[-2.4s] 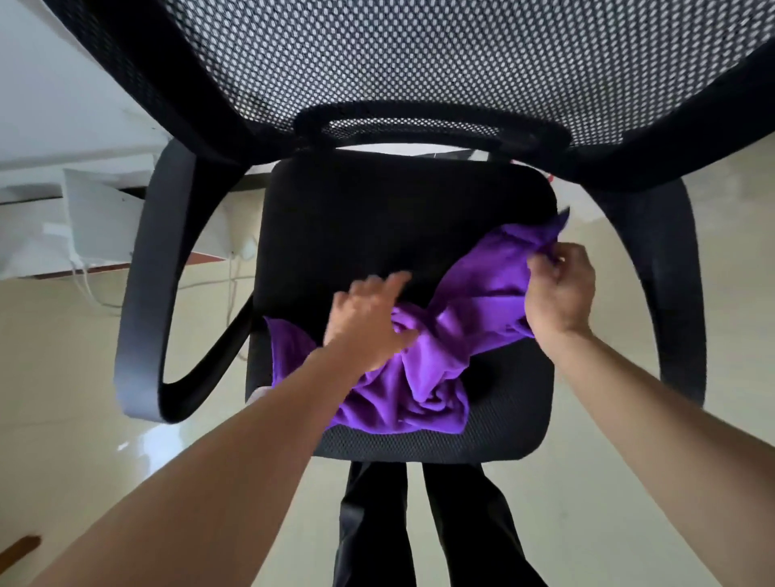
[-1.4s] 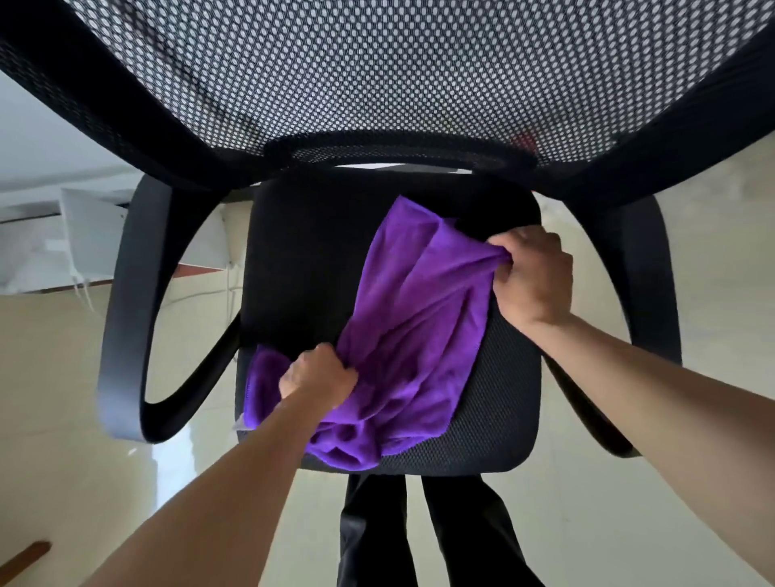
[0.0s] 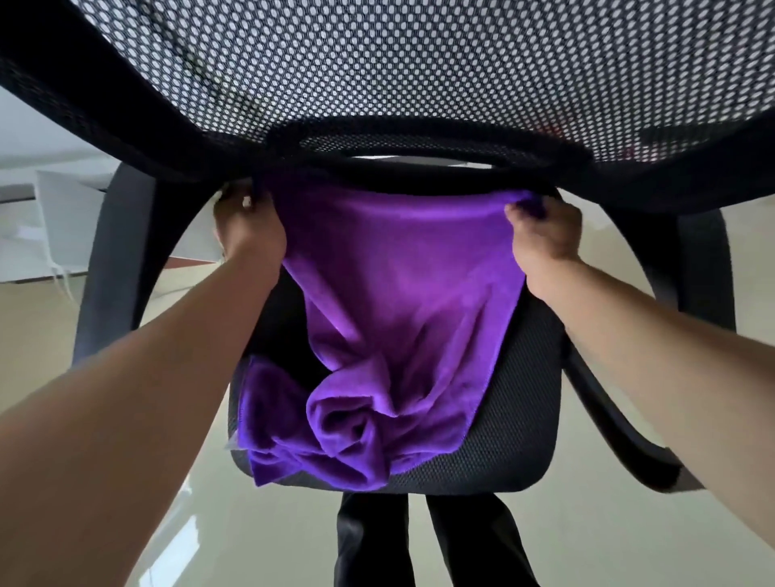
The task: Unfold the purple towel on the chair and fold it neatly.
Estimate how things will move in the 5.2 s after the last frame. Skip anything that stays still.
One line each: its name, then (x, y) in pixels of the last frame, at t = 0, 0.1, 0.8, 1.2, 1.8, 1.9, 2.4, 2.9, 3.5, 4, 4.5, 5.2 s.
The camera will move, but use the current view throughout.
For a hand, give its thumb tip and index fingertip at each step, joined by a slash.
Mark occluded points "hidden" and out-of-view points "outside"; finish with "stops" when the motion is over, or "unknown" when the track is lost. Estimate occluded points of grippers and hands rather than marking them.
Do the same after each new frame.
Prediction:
purple towel: (387, 321) (391, 315) (391, 320) (395, 339) (396, 347) (397, 345) (396, 340) (399, 338) (400, 337) (397, 329) (397, 345) (410, 378)
left hand: (262, 191)/(270, 192) (258, 185)/(258, 187) (345, 374)/(330, 384) (319, 388)/(297, 401) (303, 245)/(286, 253) (315, 222)/(296, 228) (300, 249)/(291, 247) (341, 245)/(329, 188) (322, 248)/(310, 206) (285, 476)/(280, 445) (330, 467)/(314, 460) (309, 533)/(306, 519)
right hand: (508, 200)/(511, 208) (540, 211)/(546, 211) (458, 358)/(485, 387) (493, 365)/(505, 378) (520, 269)/(545, 269) (518, 238)/(535, 247) (531, 243)/(548, 242) (533, 202)/(543, 211) (523, 221)/(554, 213) (419, 475)/(430, 492) (402, 467)/(401, 473) (480, 520)/(491, 539)

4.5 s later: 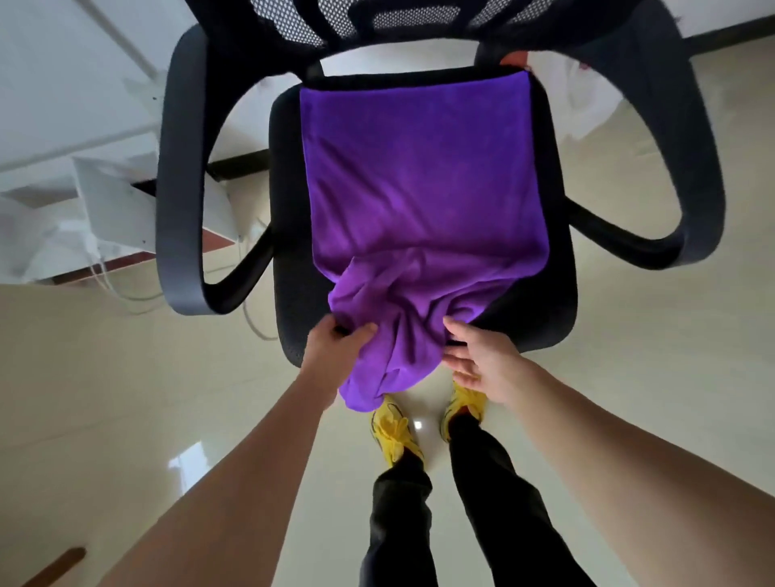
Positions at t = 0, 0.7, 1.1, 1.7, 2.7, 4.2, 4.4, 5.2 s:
purple towel: (418, 230) (435, 263) (434, 254) (432, 233) (455, 311) (453, 279) (449, 267) (429, 243)
left hand: (377, 330)/(362, 333) (368, 392)/(361, 400) (351, 376)/(351, 385) (308, 344)/(304, 347) (364, 485)/(354, 502) (322, 374)/(328, 356) (315, 304)/(315, 287) (304, 137)/(312, 149)
right hand: (442, 325)/(441, 334) (522, 367)/(535, 384) (559, 316)/(568, 347) (587, 306)/(578, 316) (610, 424)/(615, 446) (619, 317)/(624, 320) (613, 263)/(618, 267) (559, 119)/(554, 136)

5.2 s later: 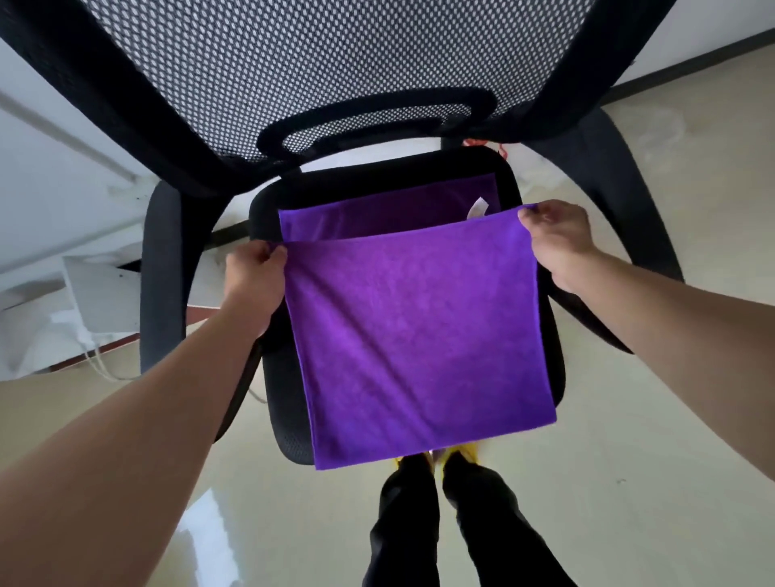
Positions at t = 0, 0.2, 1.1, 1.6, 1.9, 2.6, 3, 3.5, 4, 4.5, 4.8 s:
purple towel: (412, 327) (414, 321) (409, 308) (407, 299) (408, 307) (411, 310) (408, 306) (414, 312) (411, 305) stops
left hand: (281, 249)/(289, 259) (281, 229)/(286, 241) (282, 204)/(261, 216) (323, 337)/(296, 335) (325, 416)/(307, 410) (352, 398)/(354, 385) (372, 378)/(367, 363) (377, 347)/(360, 316) stops
right hand: (523, 208)/(520, 220) (512, 189)/(507, 197) (484, 164)/(506, 170) (506, 310)/(524, 324) (532, 361)/(540, 374) (456, 382)/(454, 384) (527, 332)/(521, 338) (511, 195)/(499, 192) (486, 154)/(479, 155) (490, 195)/(499, 199) (509, 179)/(510, 186)

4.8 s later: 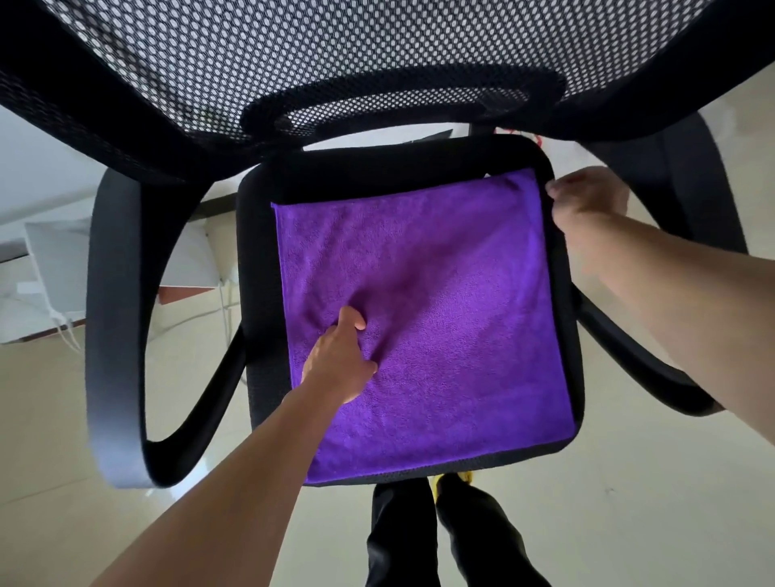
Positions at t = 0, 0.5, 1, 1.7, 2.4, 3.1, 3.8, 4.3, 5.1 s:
purple towel: (424, 327) (424, 329) (420, 329) (430, 347) (438, 344) (420, 293) stops
left hand: (373, 362)/(360, 326) (300, 205)/(290, 178) (324, 381)/(314, 370) (335, 479)/(331, 484) (274, 378)/(262, 366) (271, 258)/(281, 256) (380, 312)/(369, 297) (348, 312)/(354, 310) (331, 359)/(326, 340)
right hand: (550, 180)/(549, 189) (467, 246)/(468, 255) (494, 321)/(496, 324) (550, 434)/(557, 443) (584, 313)/(584, 311) (526, 205)/(524, 206) (557, 321)/(558, 330) (471, 278)/(469, 285) (532, 273)/(554, 281)

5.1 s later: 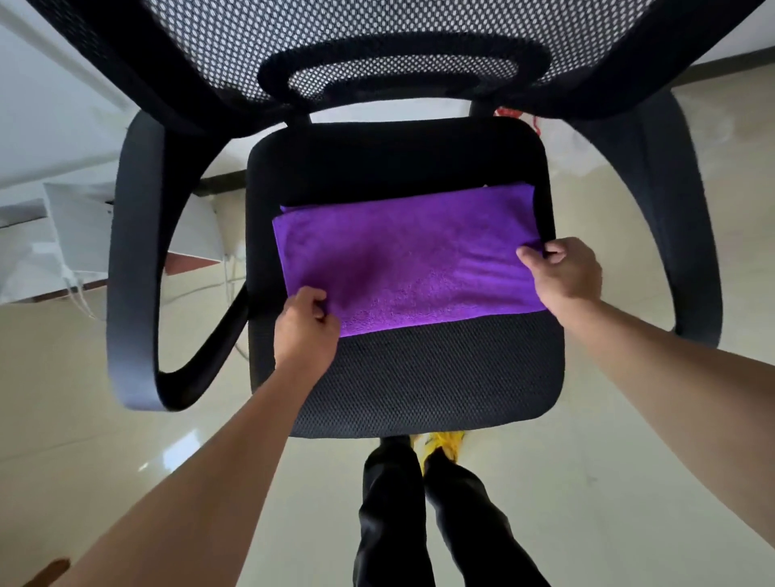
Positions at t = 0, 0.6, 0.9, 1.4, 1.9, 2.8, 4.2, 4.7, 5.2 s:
purple towel: (412, 258) (423, 262) (431, 259) (366, 263) (363, 266) (366, 264) (412, 297) (409, 299) (428, 356)
left hand: (329, 318)/(325, 301) (317, 308)/(313, 275) (324, 293)/(319, 247) (259, 298)/(254, 272) (332, 254)/(336, 221) (335, 296)/(302, 275) (379, 266)/(379, 227) (373, 267)/(392, 238) (381, 334)/(404, 312)
right hand: (520, 246)/(542, 256) (517, 251)/(522, 244) (503, 234)/(504, 217) (314, 267)/(338, 240) (389, 201)/(375, 205) (383, 288)/(412, 284) (438, 373)/(425, 351) (419, 351)/(441, 331) (450, 386)/(472, 353)

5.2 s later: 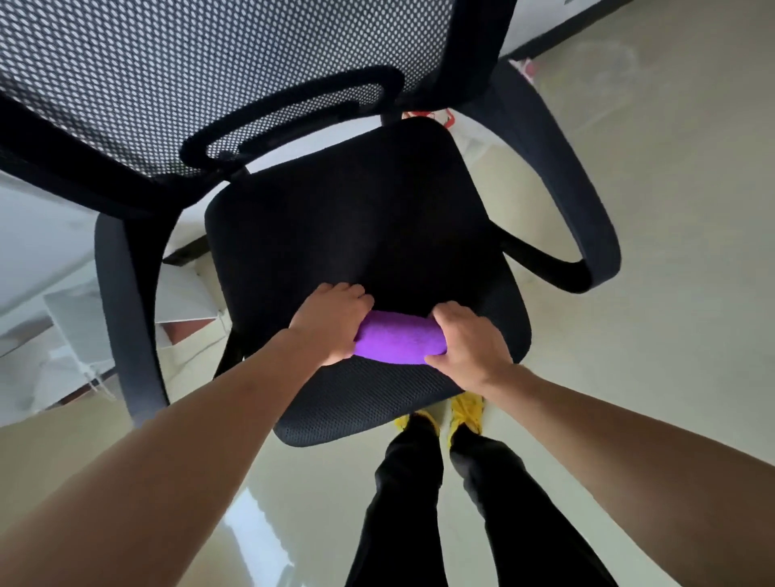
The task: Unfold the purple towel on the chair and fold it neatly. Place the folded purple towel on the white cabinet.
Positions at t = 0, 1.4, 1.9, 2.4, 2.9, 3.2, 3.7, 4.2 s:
purple towel: (398, 338) hidden hidden hidden outside outside outside outside

